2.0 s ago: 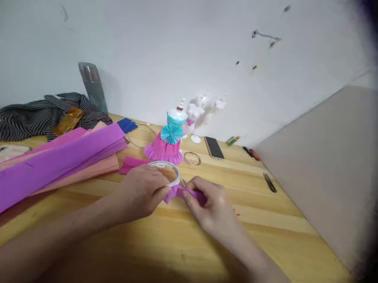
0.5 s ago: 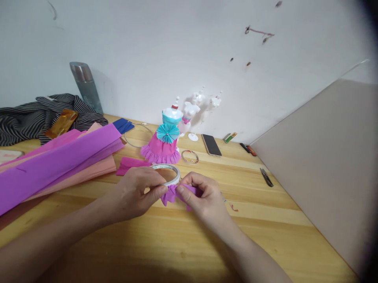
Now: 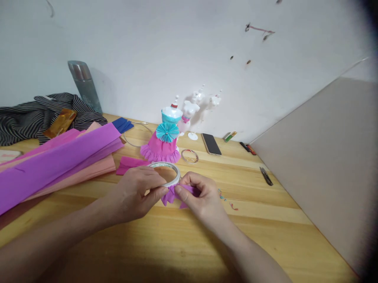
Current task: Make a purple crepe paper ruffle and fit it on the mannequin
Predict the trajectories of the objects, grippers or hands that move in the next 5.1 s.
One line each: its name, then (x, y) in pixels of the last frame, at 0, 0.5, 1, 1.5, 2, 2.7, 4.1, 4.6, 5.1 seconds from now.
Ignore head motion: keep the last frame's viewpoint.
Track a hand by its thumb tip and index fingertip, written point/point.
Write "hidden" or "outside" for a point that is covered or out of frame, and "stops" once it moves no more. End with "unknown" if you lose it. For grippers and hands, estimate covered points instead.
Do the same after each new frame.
white tape roll: (163, 175) (162, 174) (162, 174) (163, 175) (164, 176) (165, 178) (167, 187) (162, 179) (161, 176)
left hand: (166, 186)/(154, 200) (165, 185)/(154, 198) (166, 185)/(156, 198) (166, 184)/(160, 203) (167, 187)/(160, 204) (168, 188)/(163, 207) (168, 190)/(161, 203) (166, 191)/(159, 203) (163, 187)/(154, 201)
right hand: (174, 187)/(183, 195) (174, 186)/(177, 195) (174, 186)/(180, 196) (174, 184)/(185, 194) (176, 187)/(181, 193) (175, 187)/(182, 193) (168, 192)/(164, 189) (172, 198)/(165, 173) (173, 190)/(177, 196)

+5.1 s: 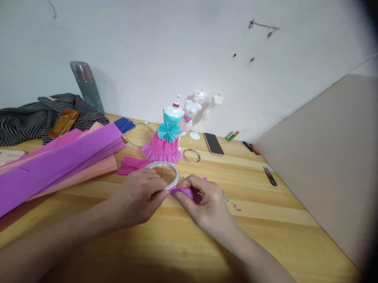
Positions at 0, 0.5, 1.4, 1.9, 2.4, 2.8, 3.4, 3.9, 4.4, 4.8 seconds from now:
white tape roll: (162, 176) (164, 176) (164, 178) (165, 178) (166, 180) (166, 179) (166, 179) (166, 179) (165, 179) (169, 185)
purple crepe paper ruffle strip: (180, 193) (178, 199) (176, 199) stops
left hand: (165, 187)/(156, 202) (167, 186)/(159, 200) (166, 188)/(157, 203) (167, 189)/(158, 204) (170, 190)/(158, 204) (167, 190)/(158, 203) (168, 189)/(160, 205) (167, 189)/(160, 205) (168, 191)/(160, 207) (172, 192)/(163, 205)
right hand: (175, 190)/(179, 196) (173, 198)/(177, 207) (173, 192)/(177, 205) (175, 192)/(181, 205) (174, 188)/(186, 198) (174, 192)/(181, 199) (176, 191)/(175, 200) (175, 189)/(180, 199) (175, 188)/(181, 199) (174, 187)/(182, 197)

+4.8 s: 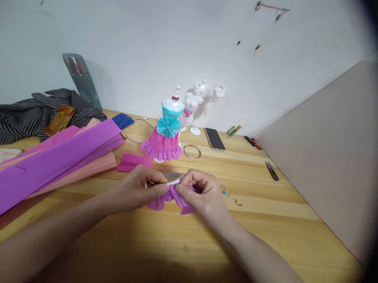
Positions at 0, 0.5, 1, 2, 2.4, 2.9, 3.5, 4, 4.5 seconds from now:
white tape roll: (169, 182) (168, 181) (168, 177) (166, 174) stops
right hand: (174, 184)/(183, 194) (174, 185)/(182, 194) (177, 189)/(181, 197) (177, 187)/(180, 196) (182, 188)/(182, 201) stops

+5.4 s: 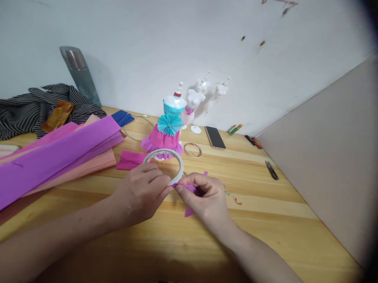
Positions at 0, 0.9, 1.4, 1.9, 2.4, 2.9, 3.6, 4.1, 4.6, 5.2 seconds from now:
white tape roll: (164, 167) (166, 170) (166, 171) (166, 170) (165, 169) (166, 171) (167, 172) (166, 173) (166, 174) (169, 175)
purple crepe paper ruffle strip: (184, 189) (184, 188) (184, 188) (182, 194) (176, 187) (176, 189) (177, 190) stops
left hand: (171, 182)/(165, 193) (169, 182)/(165, 195) (170, 184)/(165, 197) (171, 181)/(166, 195) (167, 179)/(163, 193) (170, 181)/(166, 194) (170, 182)/(159, 197) (169, 184)/(162, 197) (171, 189)/(160, 203) (171, 186)/(163, 198)
right hand: (176, 185)/(177, 193) (180, 182)/(180, 192) (178, 184)/(183, 197) (174, 180)/(183, 194) (178, 182)/(183, 187) (179, 181)/(181, 191) (180, 182)/(180, 192) (180, 182)/(181, 192) (181, 186)/(184, 196) (184, 183)/(194, 190)

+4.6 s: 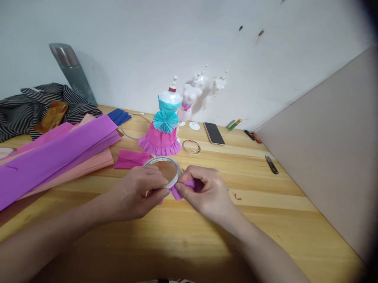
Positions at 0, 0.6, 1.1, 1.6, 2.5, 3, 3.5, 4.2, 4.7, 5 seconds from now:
purple crepe paper ruffle strip: (176, 192) (175, 190) (175, 192) (175, 192) (176, 191) (177, 191) (176, 191) (173, 184) stops
left hand: (168, 188)/(158, 202) (168, 184)/(160, 197) (169, 187)/(161, 199) (169, 187)/(166, 199) (169, 186)/(158, 199) (169, 186)/(157, 200) (169, 188)/(160, 202) (166, 181)/(161, 191) (167, 181)/(159, 193) (167, 182)/(155, 196)
right hand: (178, 183)/(181, 194) (181, 181)/(191, 187) (179, 185)/(180, 195) (180, 183)/(185, 190) (181, 184)/(180, 195) (182, 181)/(183, 190) (178, 180)/(184, 188) (181, 176)/(192, 183) (178, 178)/(185, 188) (180, 175)/(187, 186)

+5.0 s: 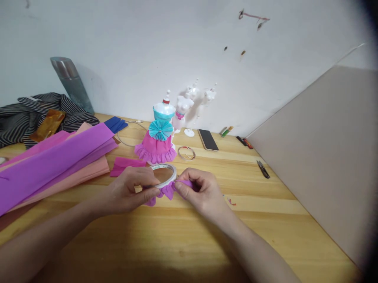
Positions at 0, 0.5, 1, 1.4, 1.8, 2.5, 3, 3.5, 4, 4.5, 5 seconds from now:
white tape roll: (161, 176) (161, 176) (158, 172) (158, 172) (159, 173) (158, 173) (161, 176) (159, 182) (159, 181) (159, 195) (158, 204)
purple crepe paper ruffle strip: (169, 191) (168, 192) (170, 189) (170, 188) (170, 190) (170, 191) (167, 191) (162, 193) (161, 193) (160, 209) (152, 217)
left hand: (162, 189)/(151, 204) (161, 190)/(150, 204) (161, 188)/(156, 198) (160, 187)/(157, 198) (161, 188)/(160, 197) (161, 190)/(159, 199) (157, 186)/(156, 195) (157, 188)/(151, 198) (155, 187)/(150, 196) (157, 199)/(149, 205) (159, 210)/(144, 211)
right hand: (174, 182)/(181, 193) (170, 188)/(176, 197) (171, 186)/(182, 196) (173, 180)/(181, 190) (168, 184)/(179, 193) (170, 182)/(178, 191) (173, 181)/(183, 189) (171, 183)/(180, 186) (171, 184)/(176, 183) (165, 213)/(174, 209) (159, 210)/(165, 211)

